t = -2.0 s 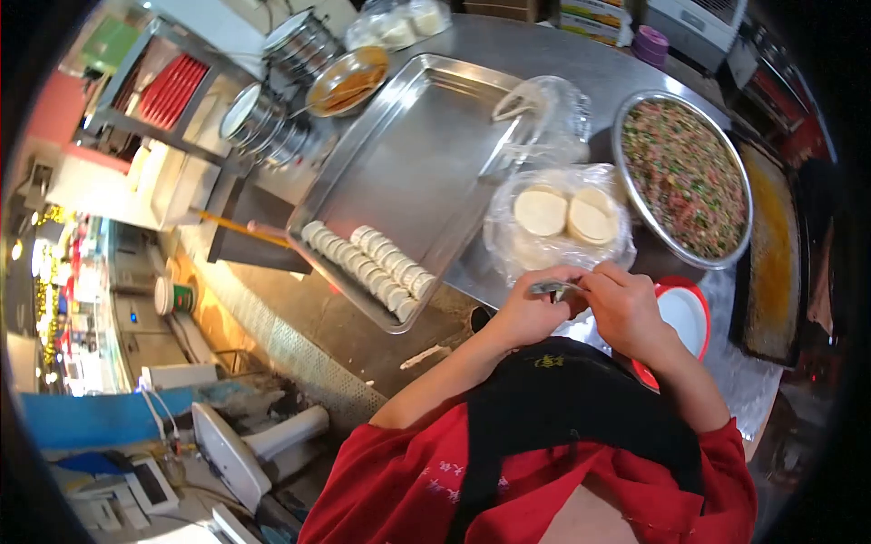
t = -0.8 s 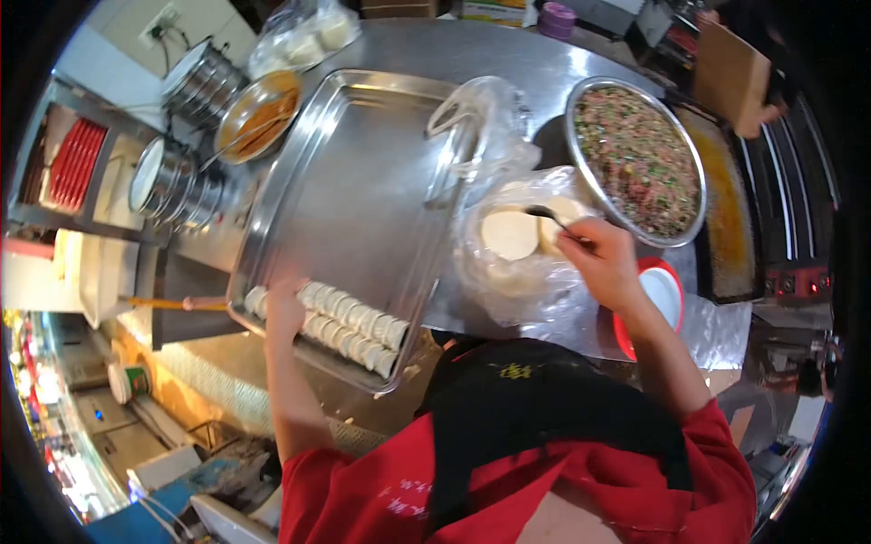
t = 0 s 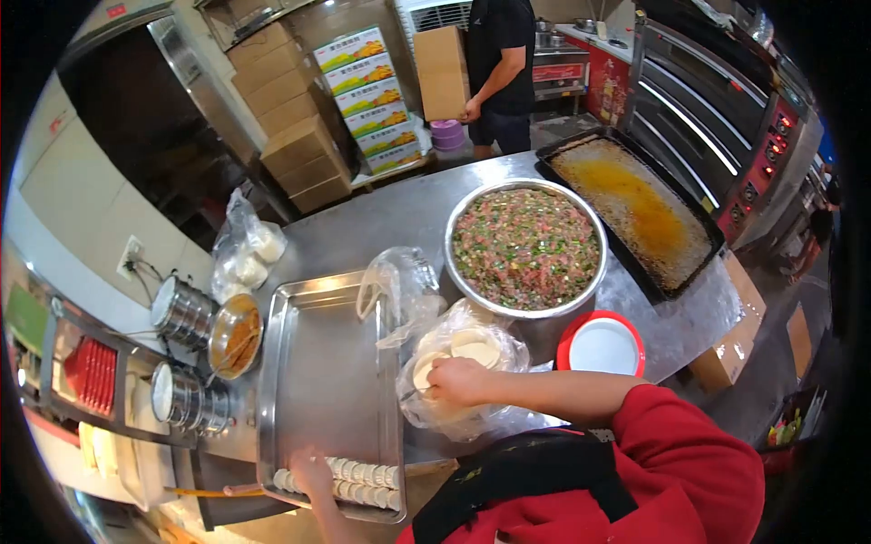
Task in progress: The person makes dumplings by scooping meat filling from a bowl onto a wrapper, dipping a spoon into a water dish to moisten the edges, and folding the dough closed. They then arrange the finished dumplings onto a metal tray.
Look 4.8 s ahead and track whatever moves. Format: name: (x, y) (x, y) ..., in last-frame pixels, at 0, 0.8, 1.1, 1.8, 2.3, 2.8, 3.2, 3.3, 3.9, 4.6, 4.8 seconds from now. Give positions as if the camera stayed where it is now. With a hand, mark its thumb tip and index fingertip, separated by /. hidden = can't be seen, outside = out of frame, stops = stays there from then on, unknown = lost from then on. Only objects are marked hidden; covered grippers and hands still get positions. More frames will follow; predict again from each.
metal spoon: (425, 390) (419, 392) (420, 342) (530, 277) (529, 299) (533, 294) (533, 295) (532, 296) (535, 267) (536, 284) (536, 283)
round dumpling wrapper: (429, 373) (430, 371) (436, 369) (472, 362) (490, 355) (486, 346) (489, 356) (488, 356) (512, 310) (515, 295) (515, 293)
left hand: (318, 455)/(313, 449) (371, 413)/(369, 405) (398, 394)/(413, 389) (458, 350)/(470, 342) (479, 347)/(484, 339) (480, 344)/(481, 331) (481, 352)/(483, 340) (481, 352)/(483, 340) (489, 297)/(509, 292) (493, 289)/(511, 278) (493, 287)/(511, 275)
right hand: (436, 393)/(438, 386) (443, 388)/(442, 385) (432, 356)/(436, 355) (550, 285)/(550, 287) (547, 306)/(548, 305) (552, 293)/(547, 294) (555, 299)/(556, 301) (553, 299)/(553, 301) (556, 275)/(549, 276) (563, 312)/(558, 292) (563, 309)/(557, 291)

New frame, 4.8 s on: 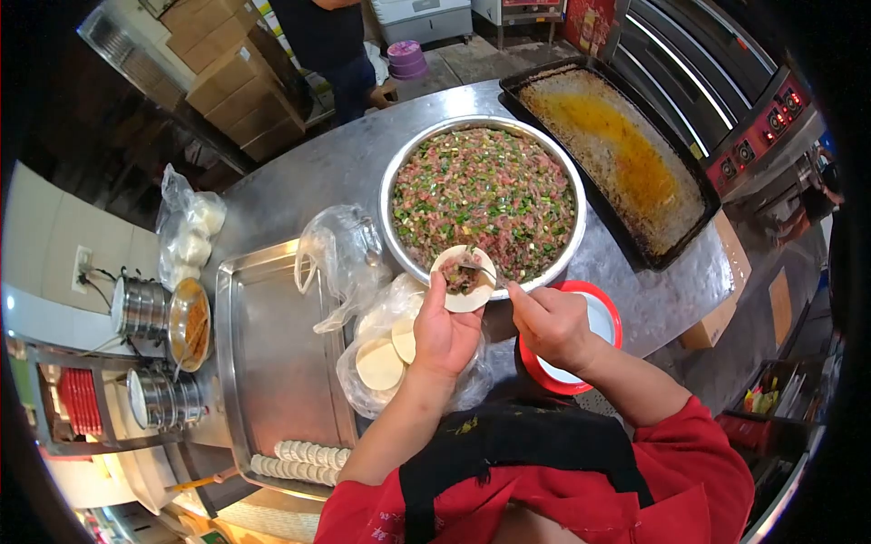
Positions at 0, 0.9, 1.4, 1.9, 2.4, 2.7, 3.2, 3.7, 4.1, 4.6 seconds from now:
metal spoon: (487, 272) (524, 237) (517, 246) (513, 248) (505, 254) (503, 274) (502, 269) (495, 289) (498, 295) (526, 352)
round dumpling wrapper: (463, 277) (467, 288) (468, 292) (469, 291) (475, 296) (478, 308) (474, 310) (469, 302) (472, 305) (507, 334)
left hand: (433, 273)/(457, 254) (437, 274)/(462, 260) (443, 280)/(465, 268) (445, 280)/(465, 269) (456, 284)/(475, 274) (458, 283)/(480, 283) (452, 283)/(478, 283) (442, 279)/(474, 274) (437, 290)/(471, 277) (477, 310)/(513, 308)
right hand: (523, 305)/(514, 286) (534, 262)/(530, 251) (525, 276)/(521, 267) (521, 281)/(514, 269) (528, 273)/(523, 259) (535, 282)/(529, 282) (538, 287)/(532, 288) (535, 319)/(523, 302) (534, 340)/(525, 316) (561, 390)/(553, 369)

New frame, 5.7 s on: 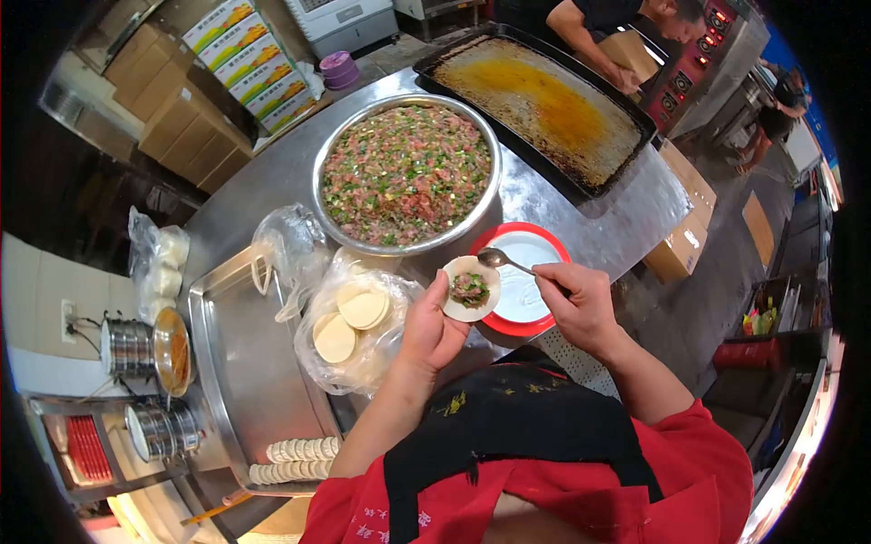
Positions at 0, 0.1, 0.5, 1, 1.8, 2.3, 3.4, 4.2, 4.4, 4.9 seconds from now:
metal spoon: (506, 262) (500, 260) (450, 303) (453, 290) (467, 308) (461, 333) (439, 294) (413, 279) stops
round dumpling wrapper: (470, 288) (467, 291) (459, 314) (452, 322) (472, 303) (475, 314) (418, 323) (408, 311) (415, 311) (410, 324)
left hand: (437, 269)/(468, 259) (435, 271)/(467, 261) (391, 278)/(467, 284) (388, 284)/(461, 293) (445, 284)/(467, 286) (467, 302)/(475, 285) (430, 324)/(426, 301) (413, 312)/(408, 296) (422, 316)/(422, 300) (417, 322)/(414, 309)
right hand: (542, 282)/(536, 273) (538, 278)/(532, 269) (490, 303)/(489, 300) (497, 297)/(495, 293) (501, 323)/(494, 307) (488, 341)/(481, 326) (444, 315)/(454, 302) (425, 311)/(433, 292) (430, 316)/(437, 300) (432, 320)/(438, 304)

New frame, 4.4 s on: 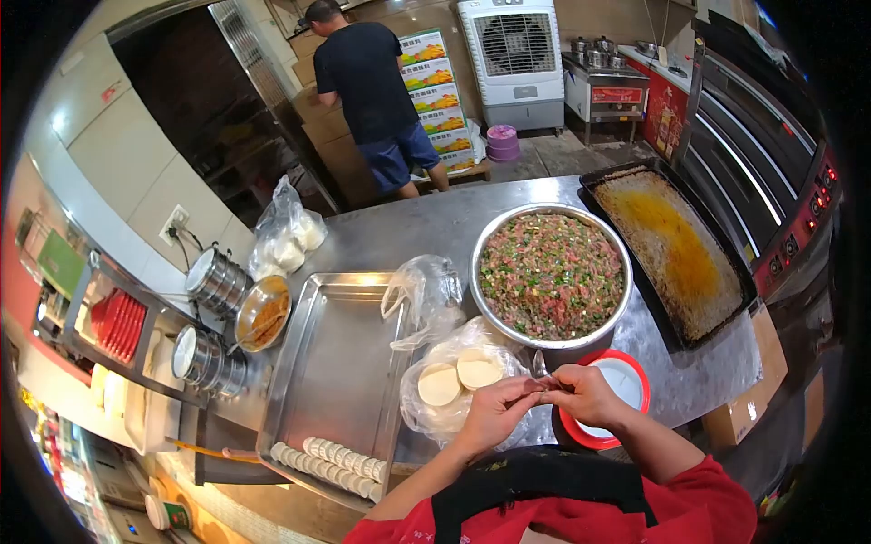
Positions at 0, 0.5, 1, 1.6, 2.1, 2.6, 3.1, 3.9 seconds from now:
metal spoon: (542, 367) (543, 371) (546, 376) (539, 384) (537, 383) (534, 386) (534, 381) (524, 397)
round dumpling wrapper: (531, 392) (522, 400) (524, 401) (529, 405) (533, 402) (530, 403) (531, 400) (535, 412)
left hand: (536, 398)/(541, 385) (531, 400)/(532, 390) (534, 403)/(537, 390) (535, 409)/(536, 401) (530, 407)/(536, 398) (525, 405)/(524, 396) (522, 405)/(524, 394) (522, 413)/(527, 399)

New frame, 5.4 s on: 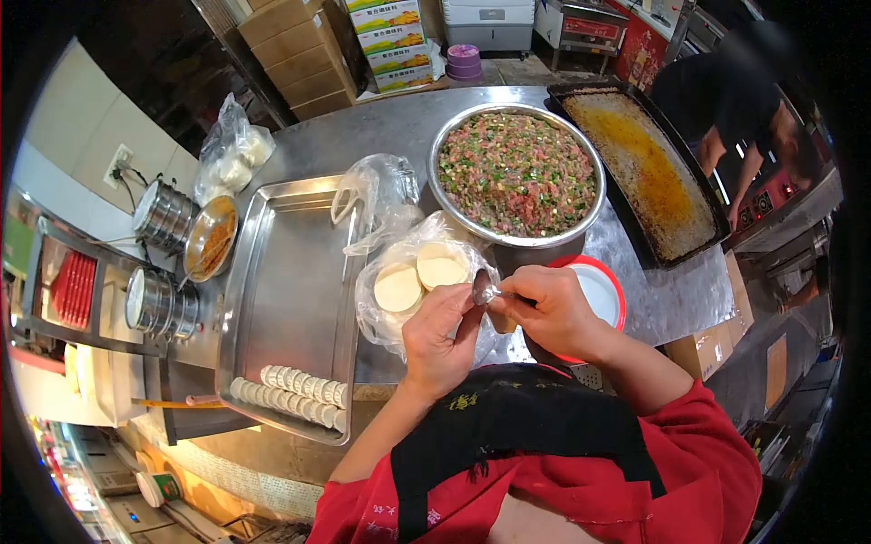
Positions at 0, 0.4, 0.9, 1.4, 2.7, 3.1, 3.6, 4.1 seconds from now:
metal spoon: (490, 291) (492, 297) (468, 307) (456, 309) (423, 307) (409, 278) (387, 298) (379, 278)
round dumpling wrapper: (499, 317) (500, 329) (497, 338) (462, 324) (260, 368) stops
left hand: (477, 305)/(480, 287) (484, 316)/(484, 281) (492, 334)/(496, 300) (470, 324)/(462, 290) (258, 370)/(256, 357) (258, 373)/(260, 356) (311, 344)/(306, 325) (396, 335)/(403, 327)
right hand: (497, 304)/(505, 303) (495, 315)/(495, 302) (490, 311)/(485, 296) (478, 312)/(481, 305) (430, 321)/(438, 314) (427, 286)/(429, 282) (406, 300)/(404, 296) (406, 289)/(412, 292)

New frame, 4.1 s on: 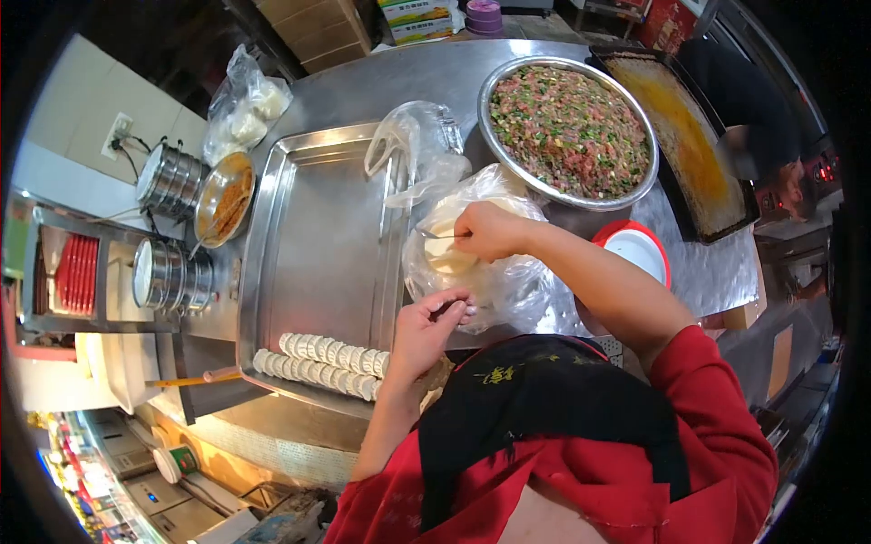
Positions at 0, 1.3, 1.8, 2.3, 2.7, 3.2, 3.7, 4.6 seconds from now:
metal spoon: (434, 237) (619, 192) (593, 169) (582, 190) (596, 209) (654, 244) (648, 311) (627, 277)
round dumpling wrapper: (448, 248) (578, 241) (564, 226) (561, 193) (572, 219) (608, 244) (611, 262) (594, 302)
left hand: (460, 302)/(464, 292) (575, 227)/(579, 226) (558, 210)/(565, 209) (531, 174)/(561, 166) (545, 196)/(575, 194) (586, 224)/(618, 224) (612, 240)/(628, 244) (570, 259)/(607, 271)
right hand: (466, 249)/(470, 252) (642, 206)/(641, 203) (609, 173)/(607, 182) (612, 228)/(606, 203) (626, 241)/(624, 221) (664, 294)/(669, 274) (652, 332)/(648, 329) (654, 300)/(647, 289)

